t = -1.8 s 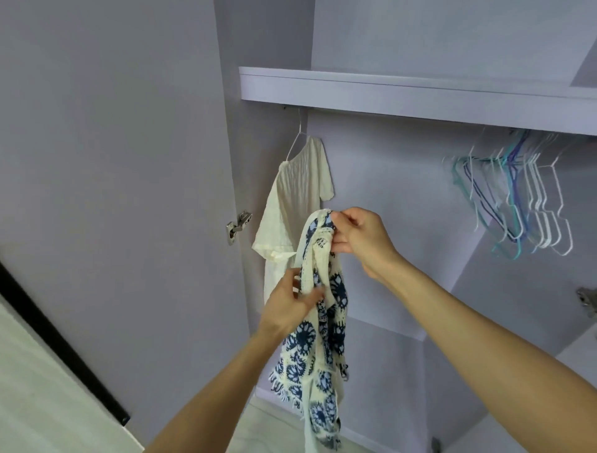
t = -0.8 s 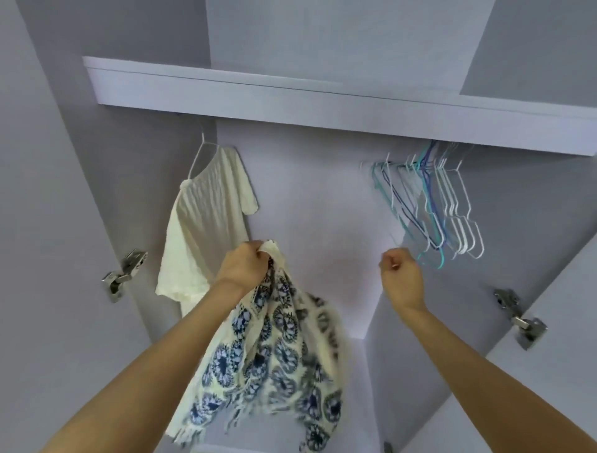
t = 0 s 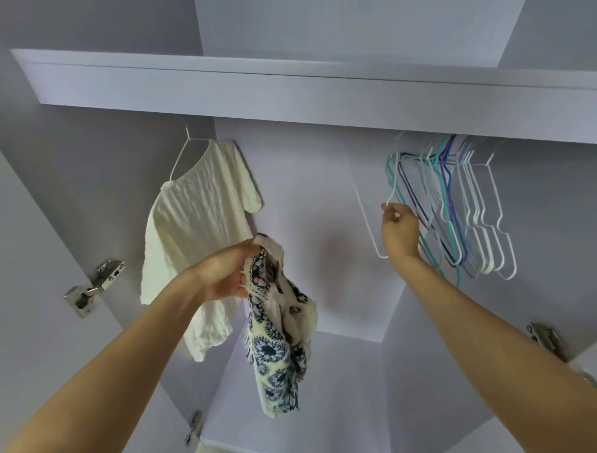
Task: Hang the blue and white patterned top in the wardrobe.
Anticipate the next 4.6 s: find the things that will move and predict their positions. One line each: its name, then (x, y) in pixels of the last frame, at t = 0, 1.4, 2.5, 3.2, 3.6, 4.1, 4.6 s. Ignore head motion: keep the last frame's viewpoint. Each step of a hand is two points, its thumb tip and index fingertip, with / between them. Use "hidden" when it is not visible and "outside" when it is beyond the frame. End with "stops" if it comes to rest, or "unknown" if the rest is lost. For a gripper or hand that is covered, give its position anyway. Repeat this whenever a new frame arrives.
blue and white patterned top: (277, 327) (180, 367) (211, 368) (161, 357) (175, 375) (189, 369) (196, 342)
white wire hanger: (375, 196) (274, 335) (257, 249) (194, 210) (190, 244) (191, 261) (209, 310)
left hand: (262, 250)/(269, 247) (165, 274)/(170, 285) (208, 264)/(200, 276) (173, 260)/(176, 259) (144, 300)/(132, 283) (125, 308)/(129, 301) (146, 306)/(139, 318)
right hand: (391, 211)/(381, 206) (300, 312)/(306, 330) (281, 261)/(285, 247) (174, 320)/(175, 316) (228, 283)/(220, 285) (258, 311)/(241, 287) (304, 267)/(297, 254)

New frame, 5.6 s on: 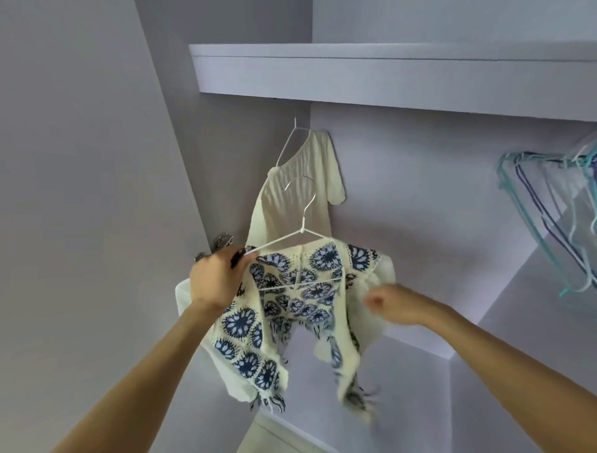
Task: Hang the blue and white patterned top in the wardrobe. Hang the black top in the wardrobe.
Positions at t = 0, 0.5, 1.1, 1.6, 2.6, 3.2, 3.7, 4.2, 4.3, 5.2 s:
blue and white patterned top: (289, 308) (300, 314) (325, 329) (317, 311) (329, 230) (321, 225) stops
white wire hanger: (301, 250) (315, 262) (344, 255) (326, 251) (345, 136) (323, 141) stops
left hand: (256, 250)/(242, 256) (257, 266)/(256, 282) (290, 258)/(289, 247) (277, 243)/(277, 246) (264, 135)/(251, 72) (244, 199)/(241, 154) (144, 439)/(136, 407) unknown
right hand: (368, 303)/(370, 315) (352, 256)/(346, 252) (385, 252)/(380, 244) (400, 279)/(406, 287) (349, 178)/(353, 177) (317, 207)/(324, 192) (226, 385)/(211, 392) unknown

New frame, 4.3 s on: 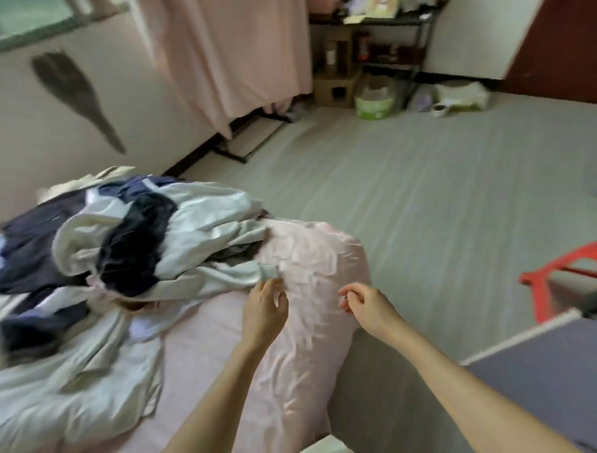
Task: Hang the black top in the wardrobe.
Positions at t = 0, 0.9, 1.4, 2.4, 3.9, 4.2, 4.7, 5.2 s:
black top: (135, 243) (136, 229) (162, 232) outside hidden hidden hidden hidden
left hand: (281, 294)/(280, 281) (131, 267)/(112, 251) (195, 261)/(201, 253) (540, 311)/(529, 306) unknown
right hand: (350, 293)/(337, 296) (205, 255)/(205, 250) (203, 245)/(200, 245) (594, 328)/(574, 324) unknown

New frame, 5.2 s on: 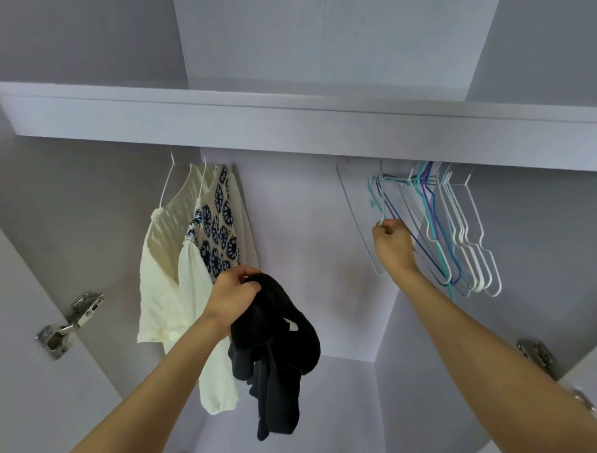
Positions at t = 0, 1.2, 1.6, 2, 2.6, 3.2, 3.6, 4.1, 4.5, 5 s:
black top: (272, 346) outside outside outside outside outside outside outside outside outside
pale mint hanger: (366, 215) (292, 363) (194, 362) (168, 336) (130, 348) (164, 308) (148, 313) (76, 367) (122, 377) (107, 403)
left hand: (254, 285)/(266, 275) (167, 385)/(164, 383) (88, 387)/(107, 380) (73, 381)/(97, 366) (8, 391)/(38, 383) outside outside/(2, 392) outside outside (11, 452)/(12, 420)
right hand: (379, 230)/(383, 237) (330, 348)/(327, 376) (272, 337)/(260, 363) (233, 326)/(221, 348) (227, 307)/(206, 336) (250, 287)/(229, 313) (238, 295)/(219, 318) (190, 328)/(169, 360) (161, 313)/(163, 336) (143, 321)/(147, 355)

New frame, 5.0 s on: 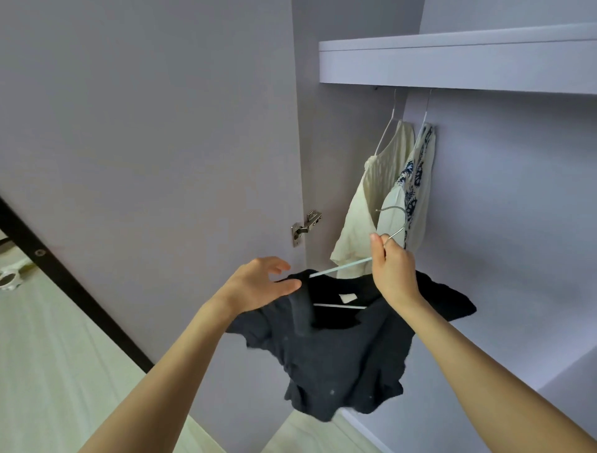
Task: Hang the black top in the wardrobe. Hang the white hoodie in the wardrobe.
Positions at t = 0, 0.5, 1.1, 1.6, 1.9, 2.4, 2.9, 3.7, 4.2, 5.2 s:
black top: (340, 341) (332, 339) (352, 337) (386, 336) (483, 380) (475, 251) (440, 239) (435, 206) stops
pale mint hanger: (359, 276) (354, 277) (344, 267) (410, 282) (464, 291) (494, 171) (458, 153) (459, 140) stops
left hand: (298, 282)/(292, 267) (299, 271)/(301, 272) (283, 263)/(287, 263) (350, 258)/(354, 259) (383, 247)/(383, 229) (385, 161)/(391, 111) (394, 135)/(401, 75) (305, 265)/(303, 238) outside unknown
right hand: (373, 235)/(377, 258) (387, 257)/(381, 248) (525, 330)/(517, 323) (495, 340)/(497, 348) (557, 347)/(566, 369) (515, 215)/(518, 227) (463, 195)/(463, 195) (369, 277)/(361, 268) outside unknown

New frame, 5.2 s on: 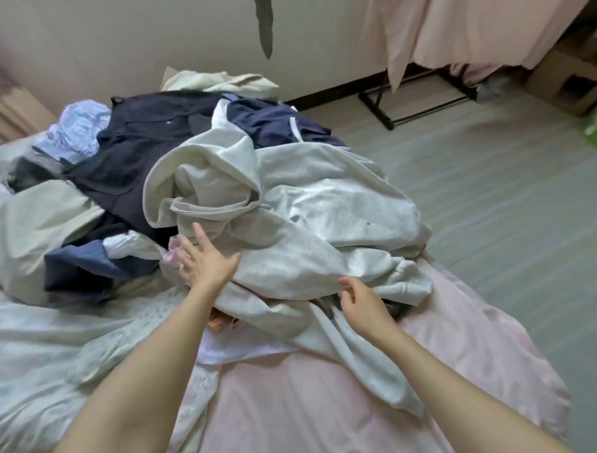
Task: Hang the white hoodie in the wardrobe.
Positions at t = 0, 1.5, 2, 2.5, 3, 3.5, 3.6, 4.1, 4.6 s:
white hoodie: (298, 229) (547, 444) outside hidden hidden hidden hidden hidden hidden
left hand: (237, 252)/(194, 223) outside unknown

